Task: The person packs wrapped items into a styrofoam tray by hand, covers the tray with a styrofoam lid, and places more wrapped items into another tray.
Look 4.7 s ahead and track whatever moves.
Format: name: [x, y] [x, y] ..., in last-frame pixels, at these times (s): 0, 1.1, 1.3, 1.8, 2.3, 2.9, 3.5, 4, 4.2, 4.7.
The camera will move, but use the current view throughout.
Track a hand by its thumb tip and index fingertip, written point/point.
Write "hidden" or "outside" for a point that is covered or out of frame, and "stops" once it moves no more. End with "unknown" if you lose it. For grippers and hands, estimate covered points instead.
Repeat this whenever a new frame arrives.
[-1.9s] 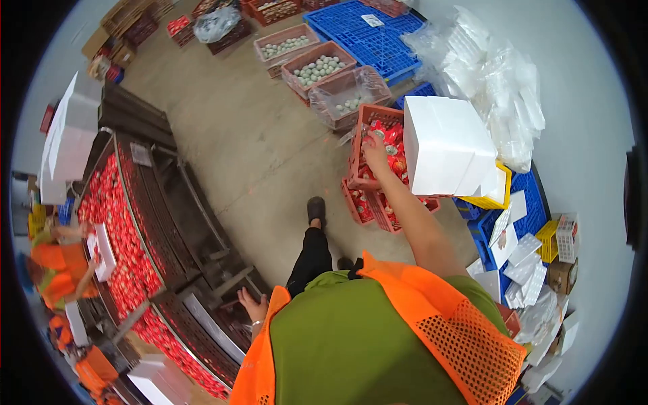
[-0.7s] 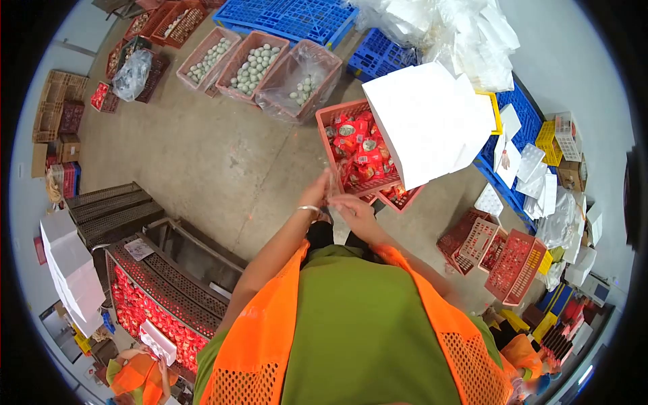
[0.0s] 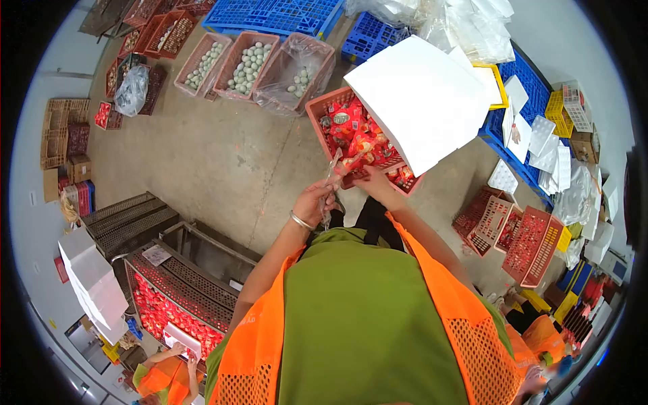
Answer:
clear plastic tape strip: [331, 180] [330, 165] [324, 157] [296, 156] [350, 197] [391, 211] [409, 185] hidden hidden hidden
left hand: [329, 187]/[337, 178] [321, 186]/[330, 180] [303, 173]/[314, 167] [311, 185]/[311, 176] [342, 204]/[334, 203] [381, 220]/[369, 210] [339, 194]/[336, 191] [367, 156]/[360, 149] [422, 129]/[396, 104] [381, 136]/[358, 137]
right hand: [356, 179]/[362, 168] [359, 165]/[362, 161] [361, 168]/[365, 164] [352, 158]/[351, 157] [375, 183]/[369, 183] [396, 203]/[395, 203] [410, 169]/[404, 164] [439, 190]/[441, 188] [471, 157]/[478, 144] [449, 136]/[459, 109]

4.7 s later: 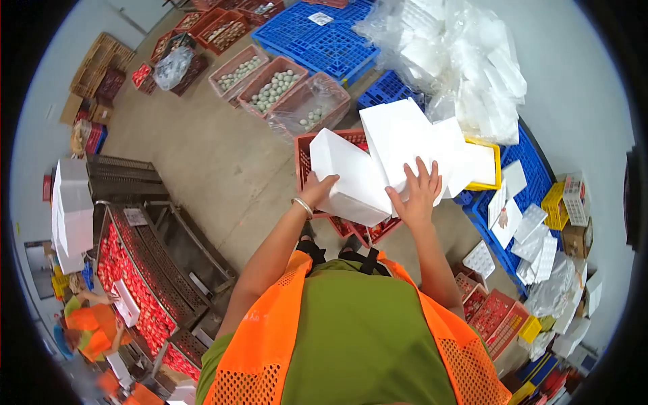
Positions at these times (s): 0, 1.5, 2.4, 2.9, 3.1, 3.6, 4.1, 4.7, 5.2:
flat white styrofoam lid: [339, 182] outside outside outside outside outside outside stops
dimpled white styrofoam tray: [356, 174] hidden outside outside outside outside outside [200, 403] outside
left hand: [336, 176]/[323, 175] outside outside outside outside outside outside outside outside
right hand: [391, 188]/[407, 166] outside/[210, 386] outside outside outside outside outside outside/[195, 401] outside

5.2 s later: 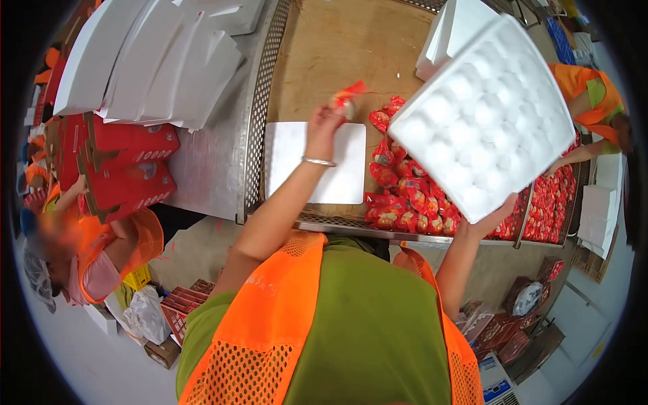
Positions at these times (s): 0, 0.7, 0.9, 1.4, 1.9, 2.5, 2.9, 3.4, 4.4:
dimpled white styrofoam tray: [483, 117] [333, 155] [313, 164] stops
red-wrapped egg: [345, 102] [230, 161] [254, 158] [325, 152] [349, 170] [339, 175] [377, 195] [411, 281] hidden
left hand: [337, 109]/[336, 103] [219, 169]/[224, 153] [242, 164]/[244, 154] [329, 160]/[321, 158] [332, 173]/[328, 150] [336, 185]/[330, 166] [352, 223]/[348, 190] [349, 215]/[351, 192] [353, 224]/[362, 206]
right hand: [515, 194]/[506, 172] [362, 114]/[354, 112] [337, 119]/[340, 110] [339, 172]/[336, 139] [356, 162]/[351, 159] [348, 175]/[347, 160] [377, 202]/[390, 184] [417, 285]/[421, 269] [379, 304]/[383, 301]

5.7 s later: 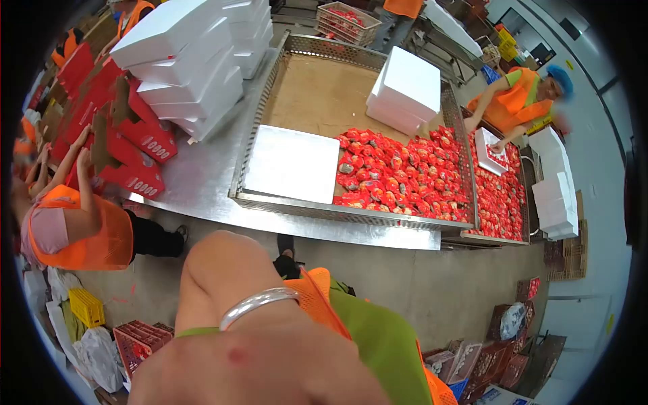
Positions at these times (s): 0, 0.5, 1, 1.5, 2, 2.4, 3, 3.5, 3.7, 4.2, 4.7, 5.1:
red-wrapped egg: hidden hidden hidden hidden hidden hidden [353, 151] [337, 140] [328, 145] [328, 149] stops
left hand: [392, 404]/[374, 387] outside/[379, 393] [415, 379]/[382, 365] outside/[371, 390] [430, 369]/[438, 343] [261, 240]/[266, 234] [294, 183]/[292, 144] [302, 188]/[295, 150] [302, 187]/[296, 148] [301, 186]/[295, 148] [303, 184]/[296, 148] [329, 136]/[326, 123]
right hand: [370, 293]/[369, 293] [371, 300]/[371, 300] [373, 303]/[372, 304] [369, 295]/[368, 297] [369, 289]/[368, 292] [391, 263]/[387, 263] [345, 166]/[349, 154] [340, 146]/[344, 135] [329, 147]/[334, 143] [326, 149]/[330, 145] [336, 139]/[338, 138] [357, 127]/[358, 121]

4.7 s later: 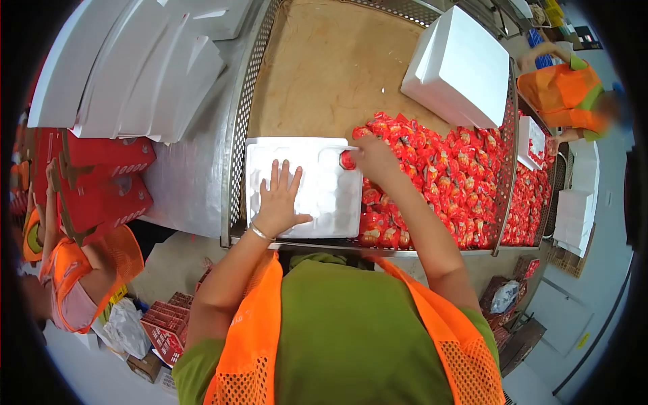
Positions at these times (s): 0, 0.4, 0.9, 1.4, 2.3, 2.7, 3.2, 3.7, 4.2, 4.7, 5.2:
red-wrapped egg: hidden [385, 117] [395, 144] [341, 148] [321, 182] [318, 192] [323, 194] [382, 240] [415, 314] [381, 338] hidden
red-wrapped egg: [361, 133] [361, 133] [365, 120] [286, 142] [290, 198] [287, 204] [294, 217] [311, 215] [318, 218] [324, 217] [319, 203]
left hand: [309, 218]/[299, 169] [347, 164]/[343, 139] [367, 129]/[364, 120] [272, 142]/[283, 130] [311, 196]/[310, 174] [310, 208]/[306, 188] [298, 200]/[305, 193] [305, 204]/[319, 207] [329, 217]/[326, 215] [337, 224]/[327, 219] [327, 205]/[325, 205]
right hand: [357, 151]/[359, 146] [388, 125]/[390, 114] [405, 146]/[405, 136] [357, 146]/[350, 143] [327, 185]/[320, 168] [324, 199]/[319, 180] [337, 189]/[329, 187] [395, 248]/[390, 237] [417, 322]/[419, 314] [382, 341]/[382, 337] [383, 355]/[383, 350]

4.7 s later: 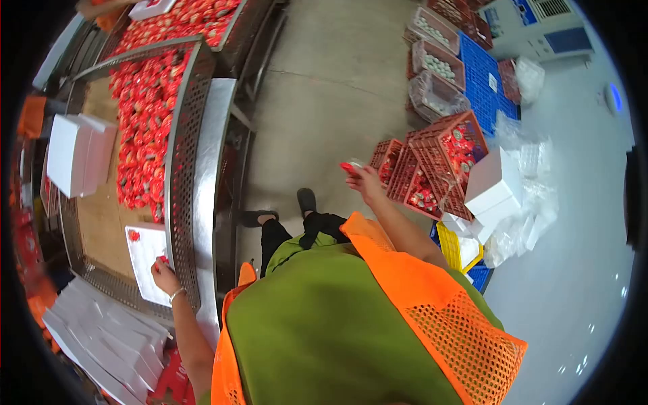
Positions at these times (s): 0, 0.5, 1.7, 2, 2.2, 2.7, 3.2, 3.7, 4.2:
red-wrapped egg: [162, 261] [160, 259] [132, 248] [137, 240] [137, 244] [142, 244] [144, 240] stops
red-wrapped egg: hidden hidden hidden hidden hidden hidden hidden [114, 194] [95, 189]
left hand: [157, 257]/[162, 259] [153, 259]/[159, 256] [151, 271]/[151, 264] [155, 268]/[153, 263] [154, 267]/[153, 263] [154, 267]/[153, 263] [157, 266]/[155, 263] [122, 224]/[115, 217] [123, 212]/[115, 204]
right hand: [355, 168]/[352, 165] [409, 151]/[404, 147] [134, 254]/[128, 253] [137, 245]/[126, 239] [137, 249]/[126, 243] [141, 246]/[137, 250] [141, 241]/[139, 240] [118, 196]/[113, 197] [95, 180]/[96, 187]

